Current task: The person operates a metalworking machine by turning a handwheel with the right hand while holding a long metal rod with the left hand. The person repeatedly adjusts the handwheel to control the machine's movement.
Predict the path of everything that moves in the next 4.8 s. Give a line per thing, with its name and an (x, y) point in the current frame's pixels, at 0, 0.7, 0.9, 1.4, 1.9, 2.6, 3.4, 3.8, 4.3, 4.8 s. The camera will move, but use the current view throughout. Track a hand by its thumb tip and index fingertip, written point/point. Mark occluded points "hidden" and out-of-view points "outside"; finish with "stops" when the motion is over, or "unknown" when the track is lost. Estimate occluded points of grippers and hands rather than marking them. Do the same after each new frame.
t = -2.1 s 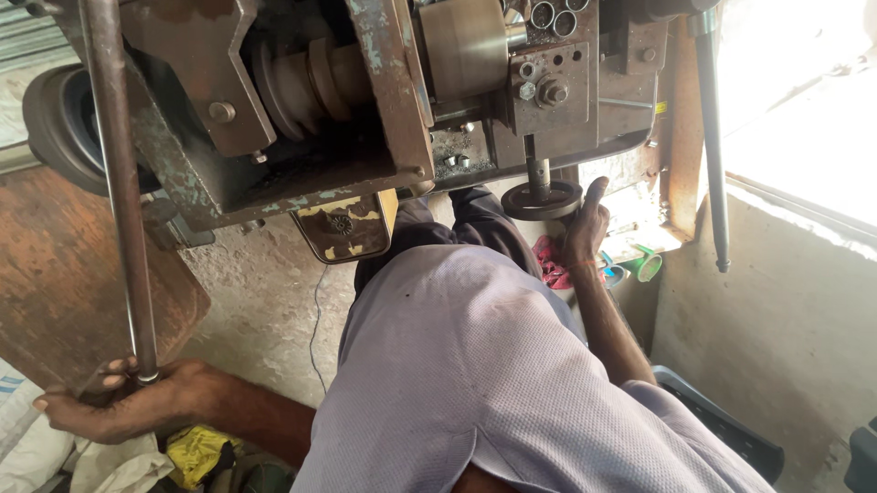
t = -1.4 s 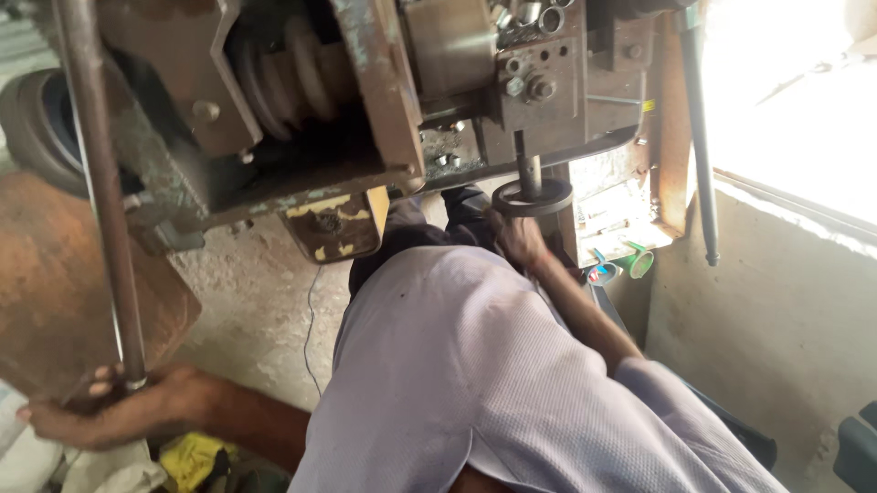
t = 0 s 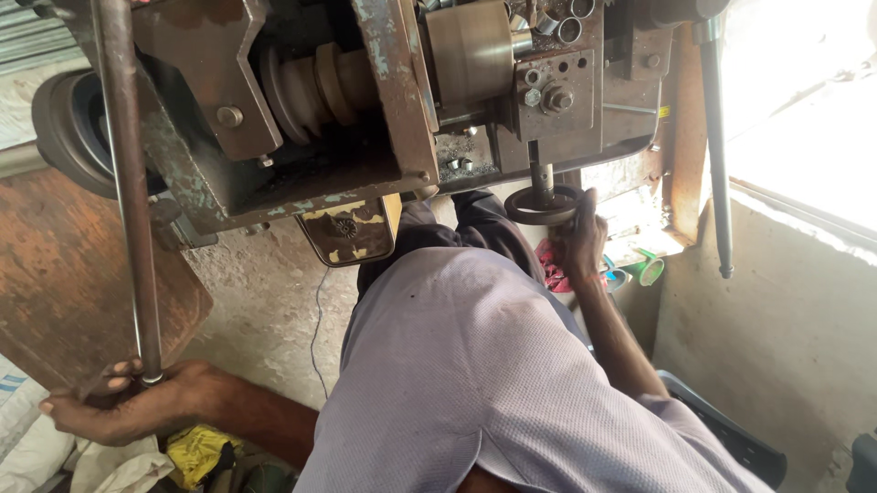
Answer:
left hand: (56, 416)/(84, 388) (62, 409)/(78, 378) (57, 408)/(68, 383) (114, 404)/(79, 398) (53, 420)/(68, 383) (52, 413)/(76, 379) (69, 415)/(81, 375) (61, 414)/(87, 386) stops
right hand: (593, 195)/(559, 196) (584, 201)/(555, 214) (512, 211)/(513, 209) (541, 210)/(536, 202) (562, 205)/(558, 192) (615, 182)/(564, 196) (570, 231)/(548, 227) (523, 209)/(531, 190) (521, 222)/(519, 214) (617, 182)/(567, 198)

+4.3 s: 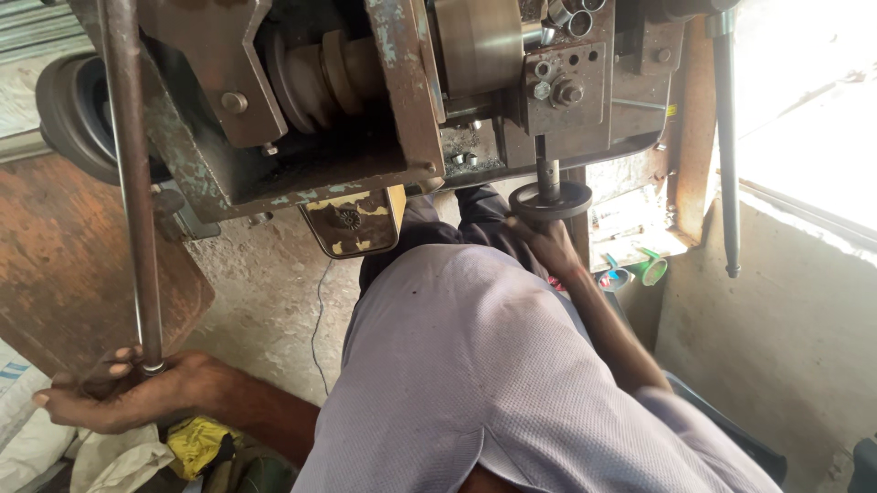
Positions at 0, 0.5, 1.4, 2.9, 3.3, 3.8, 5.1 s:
right hand: (524, 218)/(522, 210) (622, 178)/(571, 194) (562, 236)/(550, 236) (616, 178)/(566, 189) (599, 192)/(564, 220) (541, 240)/(526, 242) (613, 179)/(563, 189)

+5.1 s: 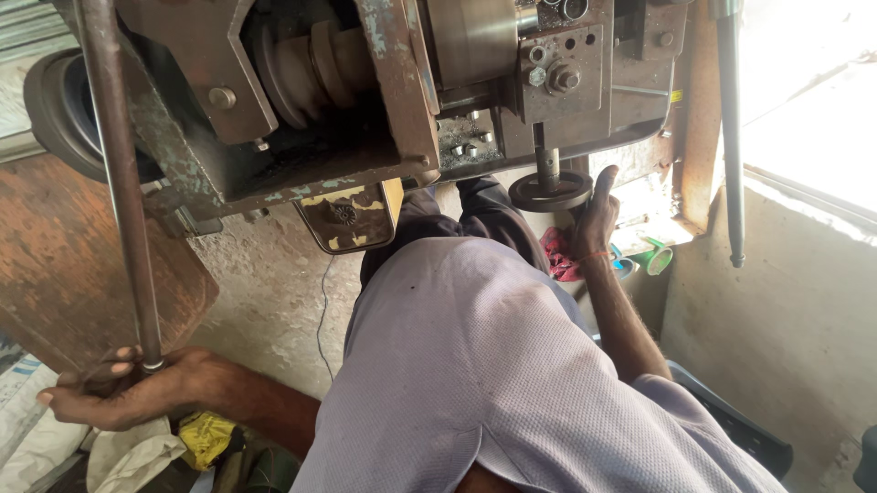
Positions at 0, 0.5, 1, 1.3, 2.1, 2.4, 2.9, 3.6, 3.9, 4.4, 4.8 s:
left hand: (59, 412)/(78, 368) (60, 414)/(79, 372) (57, 407)/(75, 371) (95, 409)/(71, 392) (48, 406)/(76, 375) (47, 408)/(76, 371) (54, 405)/(79, 365) (68, 406)/(86, 370) (43, 407)/(77, 374) (47, 414)/(69, 371) (49, 411)/(83, 373)
right hand: (617, 169)/(566, 180) (610, 174)/(568, 182) (571, 209)/(555, 215) (536, 196)/(534, 191) (578, 190)/(554, 193) (620, 169)/(568, 188) (542, 200)/(535, 217) (538, 199)/(533, 190) (541, 221)/(540, 208) (599, 179)/(559, 196) (619, 166)/(564, 178)

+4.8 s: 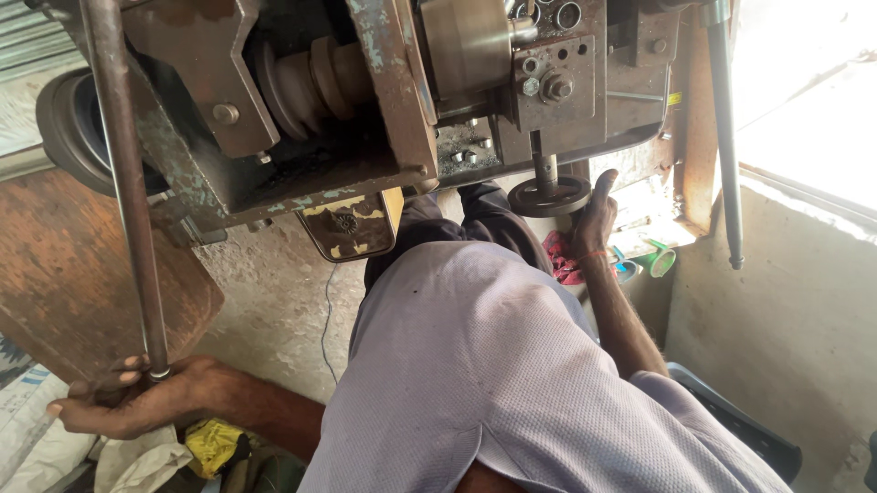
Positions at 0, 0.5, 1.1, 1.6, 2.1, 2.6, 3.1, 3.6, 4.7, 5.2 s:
right hand: (619, 172)/(565, 184) (514, 199)/(512, 203) (549, 206)/(536, 195) (509, 216)/(509, 206) (616, 176)/(567, 186) (531, 210)/(526, 219) (522, 215)/(521, 219) (563, 216)/(560, 199) (614, 173)/(566, 190) (577, 217)/(563, 218)

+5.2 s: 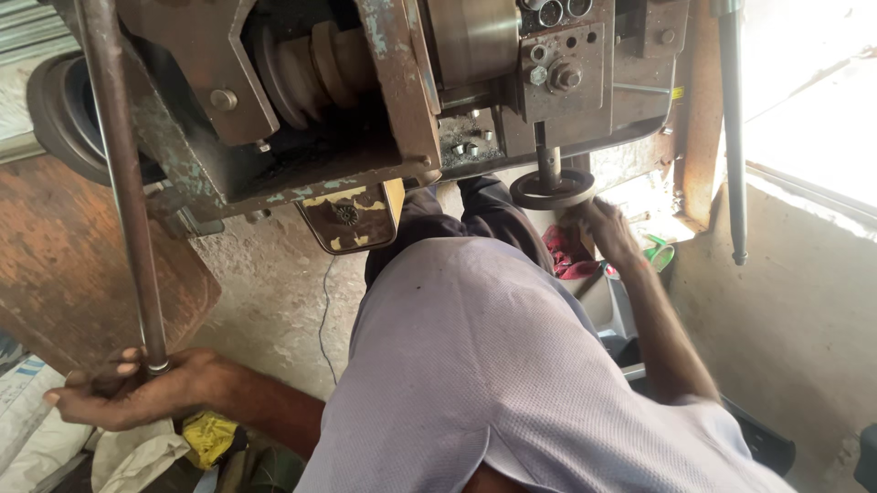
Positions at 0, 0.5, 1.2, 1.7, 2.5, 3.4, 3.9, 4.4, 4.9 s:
left hand: (59, 408)/(85, 372) (66, 409)/(87, 375) (58, 411)/(88, 375) (61, 411)/(88, 376) (81, 413)/(95, 377) (48, 414)/(85, 375) (54, 408)/(81, 373) (51, 408)/(74, 371) (61, 414)/(90, 381)
right hand: (581, 211)/(566, 211) (527, 198)/(530, 192) (610, 178)/(567, 184) (613, 168)/(571, 181) (532, 195)/(531, 196) (607, 176)/(566, 183) (622, 165)/(568, 179) (578, 189)/(567, 185) (542, 193)/(538, 187)

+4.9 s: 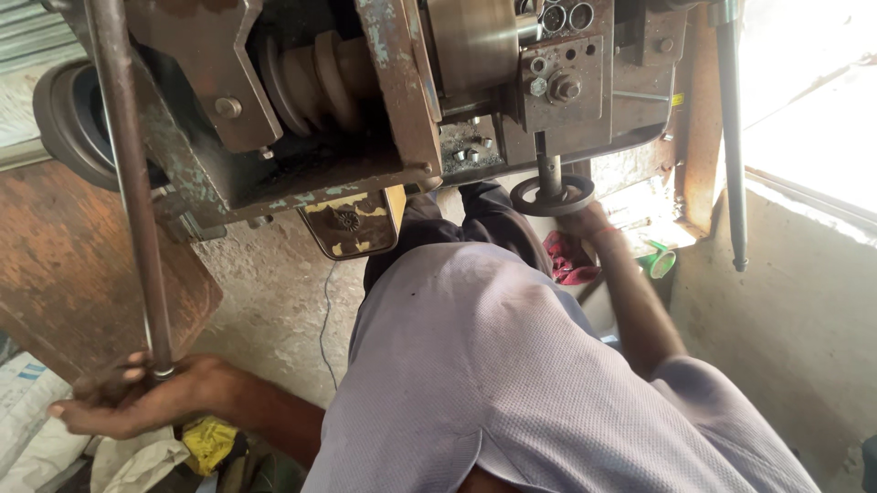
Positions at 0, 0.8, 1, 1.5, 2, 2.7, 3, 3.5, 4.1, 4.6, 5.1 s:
right hand: (542, 202)/(539, 196) (615, 183)/(571, 192) (624, 179)/(572, 191) (539, 208)/(535, 209) (509, 222)/(515, 233) (539, 204)/(538, 196) (611, 184)/(566, 194) (623, 174)/(572, 189) (579, 220)/(565, 218) (524, 205)/(526, 203) (538, 208)/(531, 213)

